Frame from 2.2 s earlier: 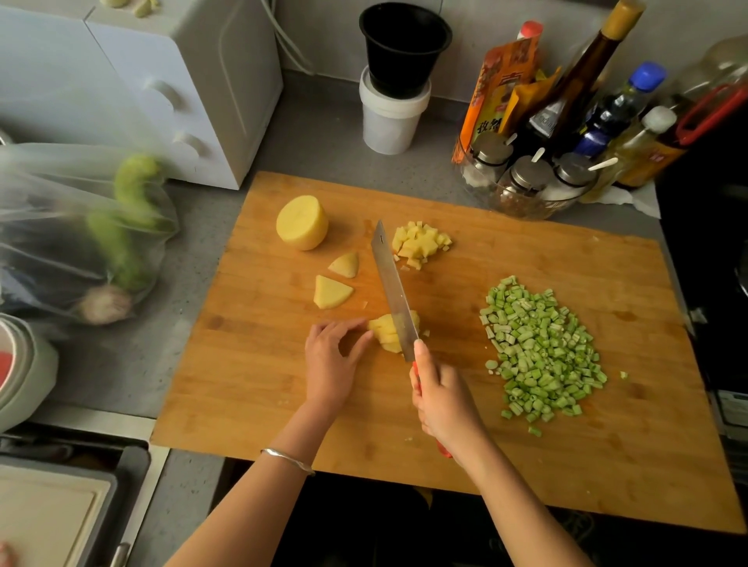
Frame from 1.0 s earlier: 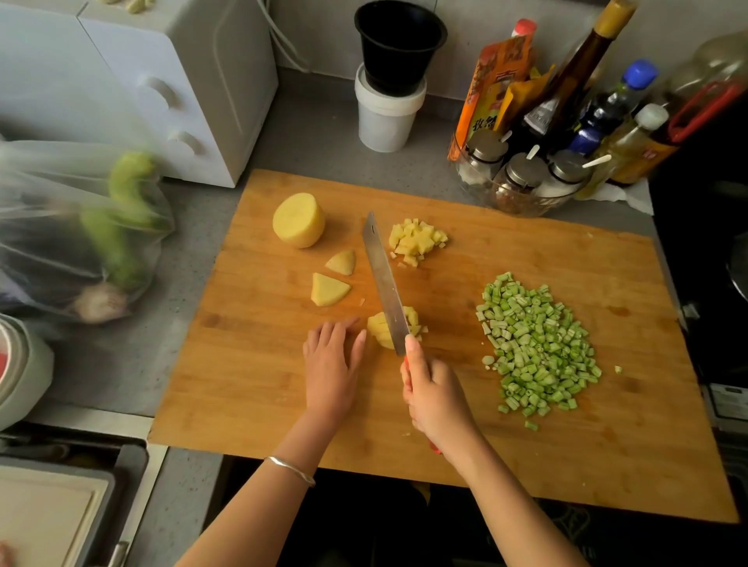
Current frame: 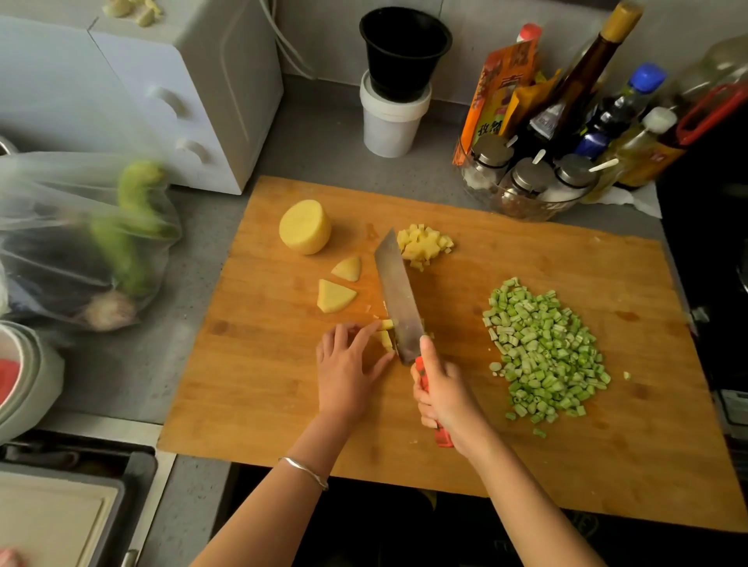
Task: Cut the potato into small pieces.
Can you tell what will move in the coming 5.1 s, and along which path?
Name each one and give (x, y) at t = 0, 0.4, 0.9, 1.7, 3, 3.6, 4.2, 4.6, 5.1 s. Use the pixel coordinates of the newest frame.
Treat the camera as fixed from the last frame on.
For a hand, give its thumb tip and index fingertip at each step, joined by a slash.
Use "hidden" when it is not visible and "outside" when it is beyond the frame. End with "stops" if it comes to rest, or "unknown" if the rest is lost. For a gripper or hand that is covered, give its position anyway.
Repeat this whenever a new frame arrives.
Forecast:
cleaver with red handle: (401, 306) (447, 266) (462, 229) (461, 234) (415, 260) (443, 265) (424, 255) stops
bunch of cut potato strips: (387, 336) (414, 337) (429, 265) hidden hidden hidden hidden hidden hidden
small potato slice: (347, 269) (347, 269) (347, 269) (347, 269) (347, 269) (347, 269) (340, 264) (330, 279) hidden
left hand: (390, 351)/(373, 321) (433, 370)/(406, 292) (447, 275)/(413, 218) (414, 235)/(396, 252) (458, 303)/(464, 269) (352, 241)/(351, 229) (347, 274)/(339, 266) (345, 280)/(337, 274) (341, 288)/(346, 280)
right hand: (420, 336)/(418, 381) (474, 299)/(472, 347) (489, 265)/(484, 310) (486, 269)/(486, 309) (447, 302)/(471, 295) (462, 311)/(487, 331) (433, 312)/(455, 344) (430, 310)/(448, 344) (429, 307)/(444, 340)

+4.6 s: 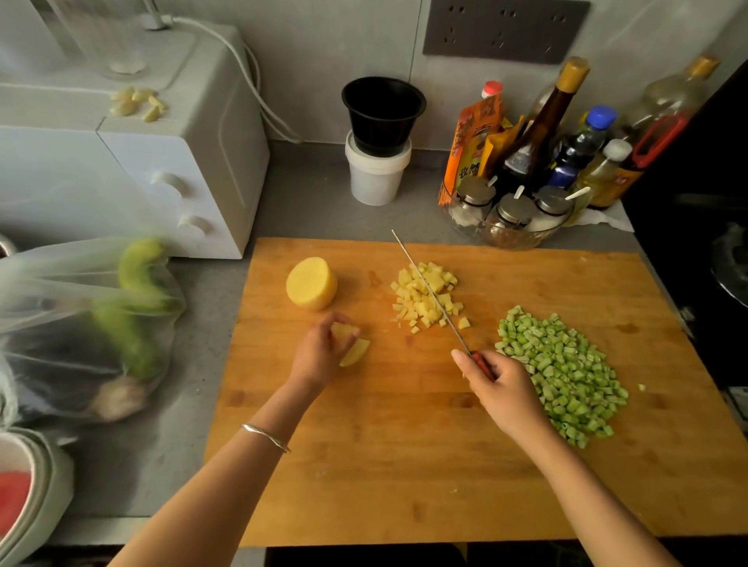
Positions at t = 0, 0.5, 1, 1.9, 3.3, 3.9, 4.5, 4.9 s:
cleaver with red handle: (437, 302) (433, 300) (434, 319) (419, 375) (423, 356) (418, 356) (414, 360) (411, 351)
large potato slice: (355, 352) (357, 351) (388, 380) (394, 374) (407, 371) stops
left hand: (358, 332)/(350, 327) (355, 340)/(358, 331) (394, 388)/(401, 353) (402, 384)/(382, 364) (396, 371)/(387, 367) (401, 396)/(393, 373) (396, 404)/(393, 377) (398, 406)/(394, 376)
right hand: (455, 354)/(473, 385) (453, 352)/(469, 381) (452, 374)/(470, 403) (447, 409)/(464, 452) (459, 393)/(468, 437) (452, 393)/(461, 436) (439, 390)/(457, 437) (435, 378)/(449, 425)

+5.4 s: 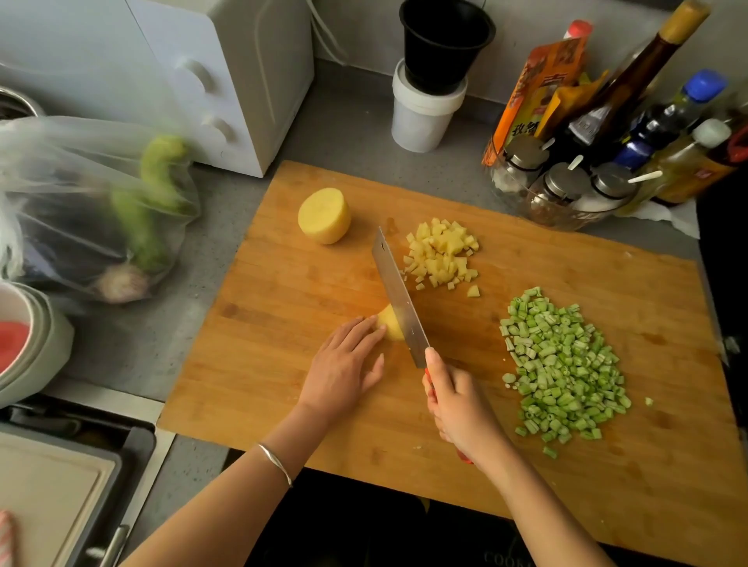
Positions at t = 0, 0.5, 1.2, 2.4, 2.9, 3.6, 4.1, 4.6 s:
cleaver with red handle: (404, 309) (399, 310) (396, 304) (386, 303) (392, 312) (385, 344) (385, 342) (464, 318)
left hand: (382, 354)/(380, 330) (382, 354)/(381, 331) (380, 358)/(377, 331) (374, 356)/(370, 333) (375, 354)/(371, 334) (387, 369)/(390, 339) (377, 259)/(382, 279) (392, 352)/(407, 291)
right hand: (425, 348)/(431, 396) (418, 343)/(424, 393) (417, 343)/(425, 394) (406, 341)/(411, 391) (408, 348)/(417, 398) (406, 384)/(433, 395) (416, 392)/(441, 412) (473, 373)/(494, 409)

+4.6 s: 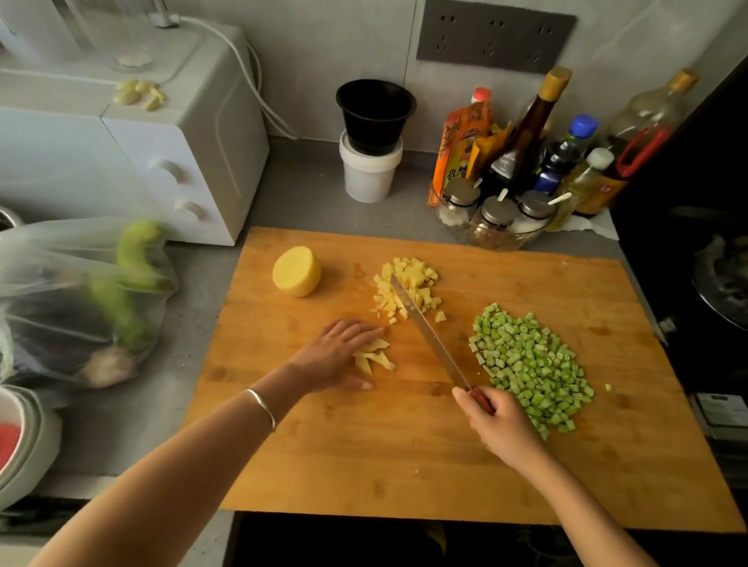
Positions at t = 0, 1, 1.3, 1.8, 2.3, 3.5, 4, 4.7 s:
cleaver with red handle: (435, 341) (404, 347) (378, 346) (393, 325) (401, 334) (394, 337) (392, 347) (383, 341)
large potato slice: (372, 355) (347, 351) (350, 349) (364, 350) (355, 351) (370, 351) stops
left hand: (377, 384)/(382, 327) (367, 368)/(343, 319) (362, 359)/(344, 330) (371, 354)/(363, 325) (353, 368)/(344, 333) (365, 371)/(353, 343) (391, 376)/(359, 321) (371, 370)/(355, 335)
right hand: (451, 390)/(475, 419) (416, 387)/(432, 416) (387, 380)/(401, 418) (415, 350)/(427, 387) (420, 364)/(432, 401) (413, 370)/(426, 407) (411, 379)/(422, 416) (403, 373)/(416, 411)

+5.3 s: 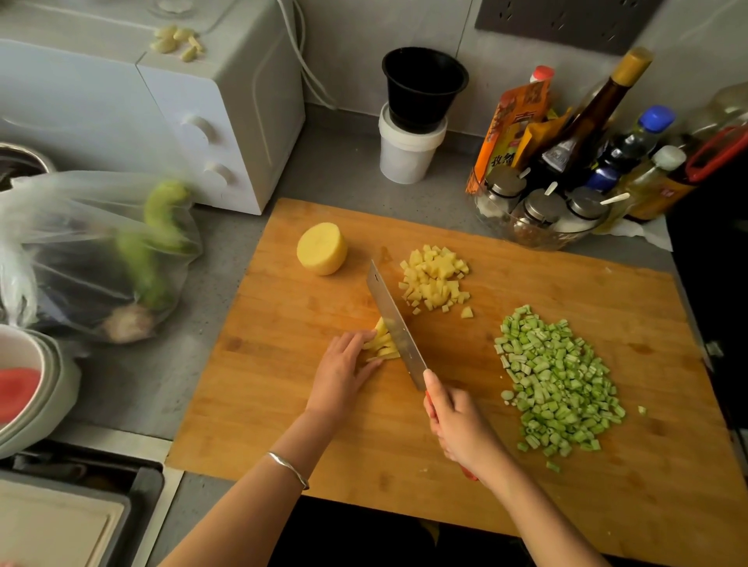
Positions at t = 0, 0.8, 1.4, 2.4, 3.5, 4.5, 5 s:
cleaver with red handle: (400, 332) (411, 317) (393, 326) (416, 320) (405, 319) (386, 325) (381, 335)
left hand: (381, 360)/(375, 334) (387, 340)/(375, 322) (377, 349)/(371, 331) (392, 362)/(380, 325) (390, 357)/(372, 318) (361, 354)/(365, 339) (363, 354)/(366, 341)
right hand: (424, 370)/(434, 415) (434, 356)/(439, 401) (416, 362)/(424, 409) (437, 354)/(441, 399) (423, 349)/(429, 396) (401, 357)/(404, 407) (395, 367)/(396, 421)

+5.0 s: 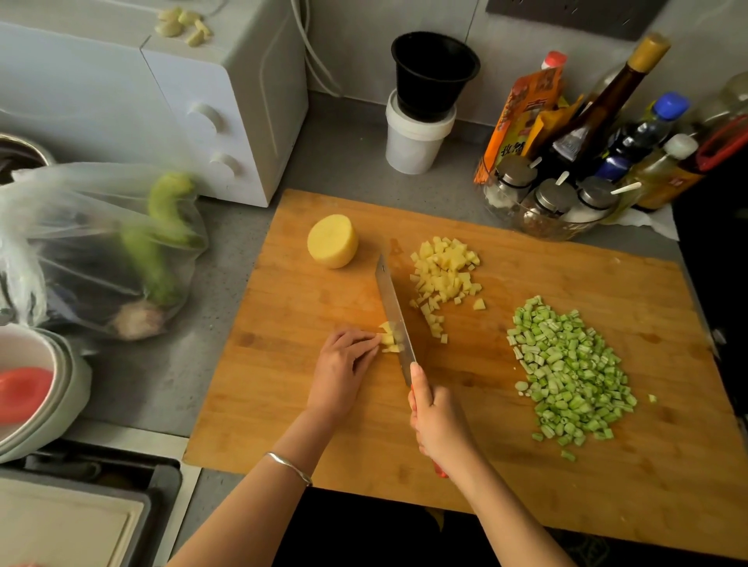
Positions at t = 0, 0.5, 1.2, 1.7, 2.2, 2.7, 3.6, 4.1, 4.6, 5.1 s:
cleaver with red handle: (397, 327) (410, 310) (385, 317) (433, 291) (498, 244) (492, 242) (442, 273) (447, 301) (528, 267) (502, 258)
large potato slice: (388, 338) (388, 339) (382, 336) (400, 325) hidden hidden hidden hidden hidden hidden
pile of diced potato: (445, 274) (445, 274) (445, 274) (445, 274) (456, 269) (502, 233) (502, 233) (502, 233) (490, 253) (483, 262)
left hand: (377, 346)/(379, 334) (382, 350)/(378, 332) (351, 339)/(348, 325) (405, 362)/(372, 306) (460, 311)/(424, 245) (477, 267)/(461, 225) (471, 316)/(486, 285) (472, 302)/(490, 277) (454, 349)/(448, 267) (476, 302)/(458, 244)
right hand: (412, 359)/(414, 413) (426, 342)/(427, 389) (402, 353)/(403, 401) (456, 327)/(450, 372) (522, 279)/(512, 325) (516, 265)/(504, 308) (472, 320)/(491, 314) (473, 338)/(487, 327) (541, 314)/(562, 339) (525, 311)/(543, 339)

